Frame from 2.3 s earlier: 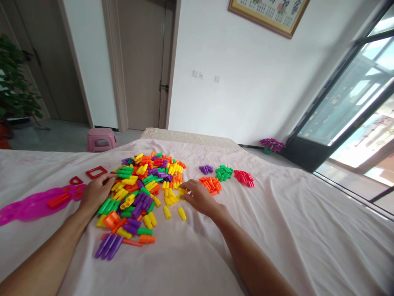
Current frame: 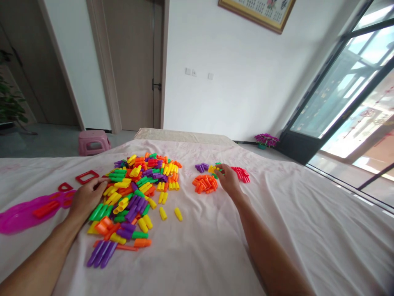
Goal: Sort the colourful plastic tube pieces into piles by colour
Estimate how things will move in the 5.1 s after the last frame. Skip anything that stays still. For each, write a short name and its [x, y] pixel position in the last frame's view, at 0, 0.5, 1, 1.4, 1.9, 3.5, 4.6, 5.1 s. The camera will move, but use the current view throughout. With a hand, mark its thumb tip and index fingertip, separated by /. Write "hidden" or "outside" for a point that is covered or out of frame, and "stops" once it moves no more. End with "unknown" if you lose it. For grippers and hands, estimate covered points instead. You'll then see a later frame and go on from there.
yellow tube bunch: [213, 169] hidden hidden hidden hidden [235, 183] hidden hidden
yellow tube piece: [177, 186] [177, 186] [177, 186] [177, 186] [177, 186] [173, 196] [231, 182] [229, 189]
yellow tube piece: [172, 186] [172, 186] [172, 186] [172, 186] [172, 186] [172, 200] [184, 199] [184, 199]

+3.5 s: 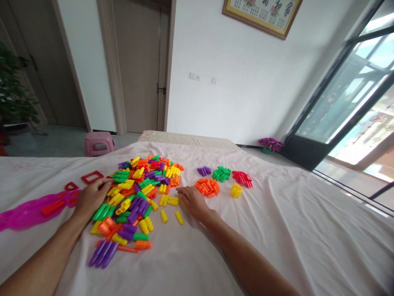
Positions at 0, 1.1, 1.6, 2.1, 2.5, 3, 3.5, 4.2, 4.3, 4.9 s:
yellow tube piece: [174, 199] [233, 186] [231, 193] [230, 189] [231, 188] [231, 188] [231, 188] hidden hidden hidden
yellow tube piece: [173, 203] [185, 202] stops
yellow tube bunch: [176, 172] [176, 172] [176, 172] [176, 172] [176, 172] [173, 170] [184, 167] [233, 189] [232, 190] [229, 189]
right hand: [180, 195]/[175, 191] [235, 181]/[233, 177] [229, 182]/[229, 184] [230, 179]/[230, 186] [231, 170]/[228, 171] [174, 175]/[170, 166] [183, 171]/[186, 165] [239, 192]/[229, 181] [240, 193]/[229, 181] [193, 194]/[187, 192]

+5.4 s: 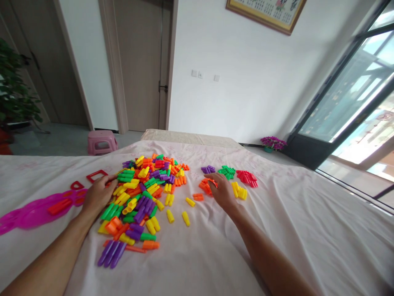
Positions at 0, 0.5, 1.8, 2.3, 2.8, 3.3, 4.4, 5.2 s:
yellow tube piece: [190, 201] [190, 201] [242, 194] [244, 193] hidden hidden hidden hidden
yellow tube pair: [169, 200] [169, 200] [169, 200] [169, 200] [171, 202] [181, 203] [241, 193] hidden
right hand: [210, 183]/[204, 178] [198, 195]/[192, 192] [243, 184]/[240, 186] [214, 181]/[210, 179] [181, 208]/[168, 199] [184, 205]/[179, 201] [240, 177]/[240, 172] [218, 177]/[227, 168]

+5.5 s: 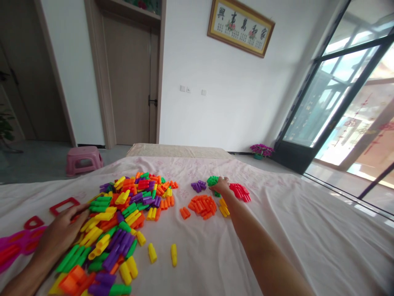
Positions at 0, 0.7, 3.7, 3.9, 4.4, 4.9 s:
right hand: [210, 188]/[218, 180] [212, 189]/[215, 176] [227, 201]/[227, 190] [221, 209]/[220, 199] [225, 198]/[224, 192] [217, 193]/[216, 194]

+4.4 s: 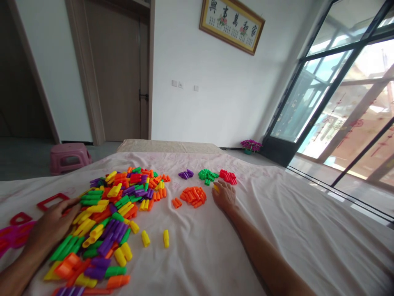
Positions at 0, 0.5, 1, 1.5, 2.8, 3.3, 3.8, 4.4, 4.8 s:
yellow tube piece: [166, 238] [166, 238] [167, 237] hidden [234, 204] [235, 204] [232, 200] [229, 193] [229, 193]
right hand: [214, 188]/[214, 183] [207, 184]/[206, 185] [172, 233]/[160, 234] [198, 192]/[195, 189] [235, 190]/[233, 189] [235, 208]/[230, 203] [230, 190]/[230, 186] [233, 184]/[230, 181] [167, 221]/[159, 217]

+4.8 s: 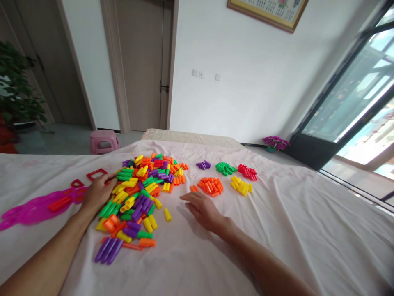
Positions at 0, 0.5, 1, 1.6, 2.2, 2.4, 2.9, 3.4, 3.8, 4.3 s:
yellow tube piece: [167, 215] [176, 210] [207, 195] [234, 180] hidden hidden hidden hidden hidden hidden
yellow tube pair: [166, 187] [166, 187] [166, 187] [166, 187] [165, 186] [165, 195] [173, 198] [232, 180] [234, 185] [234, 185]
right hand: [188, 204]/[180, 199] [181, 212]/[173, 207] [238, 175]/[237, 176] [229, 176]/[228, 177] [166, 195]/[162, 189] [165, 197]/[164, 194] [171, 205]/[171, 194] [234, 183]/[229, 176] [236, 183]/[232, 179] [225, 182]/[223, 179]

